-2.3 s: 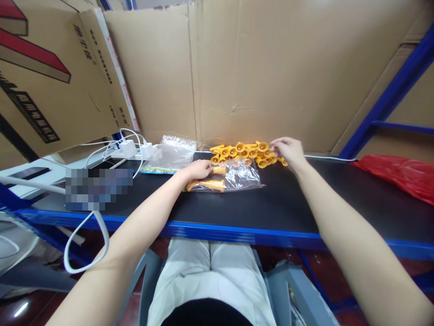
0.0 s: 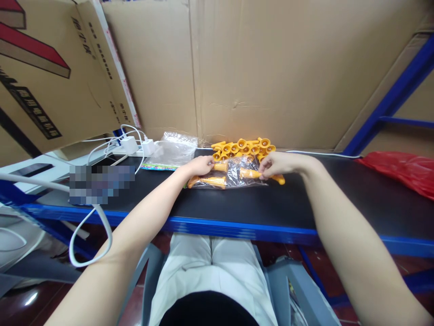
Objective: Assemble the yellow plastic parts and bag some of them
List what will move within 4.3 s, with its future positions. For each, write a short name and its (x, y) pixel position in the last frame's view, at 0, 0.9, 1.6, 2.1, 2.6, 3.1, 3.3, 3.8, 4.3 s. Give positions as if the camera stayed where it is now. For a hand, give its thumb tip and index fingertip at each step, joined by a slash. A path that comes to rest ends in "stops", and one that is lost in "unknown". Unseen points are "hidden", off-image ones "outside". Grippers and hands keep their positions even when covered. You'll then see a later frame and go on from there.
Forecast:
yellow plastic horn-shaped part: (262, 176) (242, 172) (223, 165) (221, 164) (223, 164) (225, 165) stops
left hand: (212, 165)/(214, 166) (209, 160)/(205, 161) (207, 163)/(203, 165) (207, 158)/(203, 163) (209, 159)/(205, 163) (215, 164)/(214, 162) stops
right hand: (261, 178)/(263, 178) (244, 176)/(250, 178) (238, 165)/(235, 163) (236, 168)/(238, 165) (236, 168)/(237, 169) (239, 165)/(240, 165) (247, 158)/(249, 158) (281, 155)/(283, 150) (271, 159)/(274, 154)

